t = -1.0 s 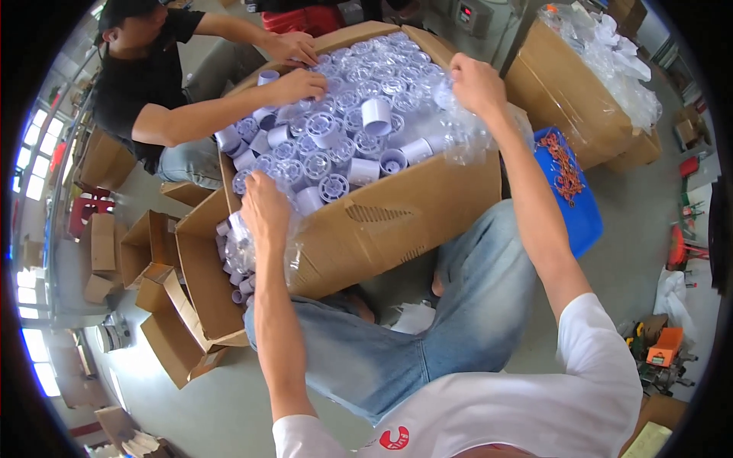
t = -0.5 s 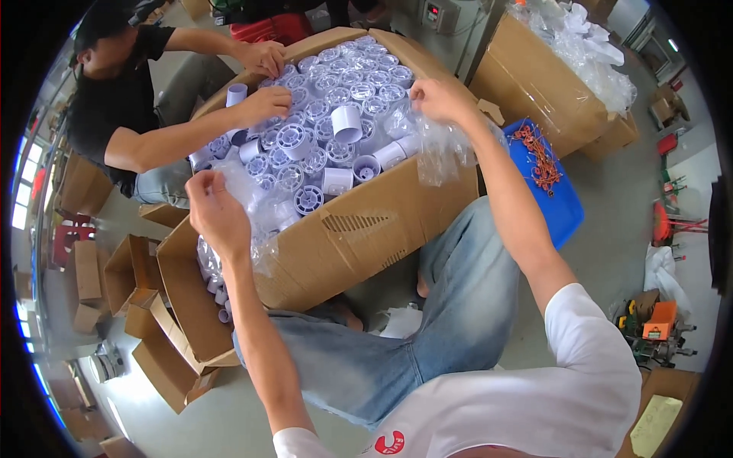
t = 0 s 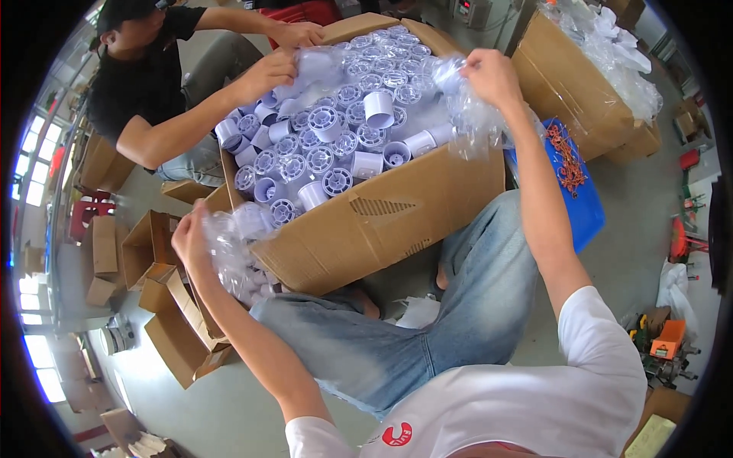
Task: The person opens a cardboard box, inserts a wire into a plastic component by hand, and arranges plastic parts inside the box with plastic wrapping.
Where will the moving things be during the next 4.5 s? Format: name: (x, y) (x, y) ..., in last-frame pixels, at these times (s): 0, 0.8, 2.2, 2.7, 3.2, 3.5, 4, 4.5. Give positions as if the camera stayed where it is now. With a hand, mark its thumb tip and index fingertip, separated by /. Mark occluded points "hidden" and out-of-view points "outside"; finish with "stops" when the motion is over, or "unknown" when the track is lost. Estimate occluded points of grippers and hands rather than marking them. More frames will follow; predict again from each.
clear plastic wrap: (233, 250) (260, 245) (291, 221) (311, 198) (309, 193) (309, 193) (320, 184) (322, 185)
clear plastic wrap: (472, 114) (470, 93) (450, 138) (444, 129) (445, 118) (457, 92) (453, 124) (449, 117)
left hand: (204, 201)/(208, 210) (257, 198)/(225, 197) (321, 176)/(314, 173) (304, 152)/(304, 146) (305, 140)/(307, 128) (307, 136)/(312, 122) (296, 133)/(298, 119) (288, 138)/(289, 123)
right hand: (462, 80)/(464, 71) (481, 55)/(474, 50) (416, 101)/(416, 95) (422, 90)/(413, 84) (443, 75)/(434, 65) (465, 55)/(460, 46) (414, 104)/(411, 98) (427, 73)/(420, 64)

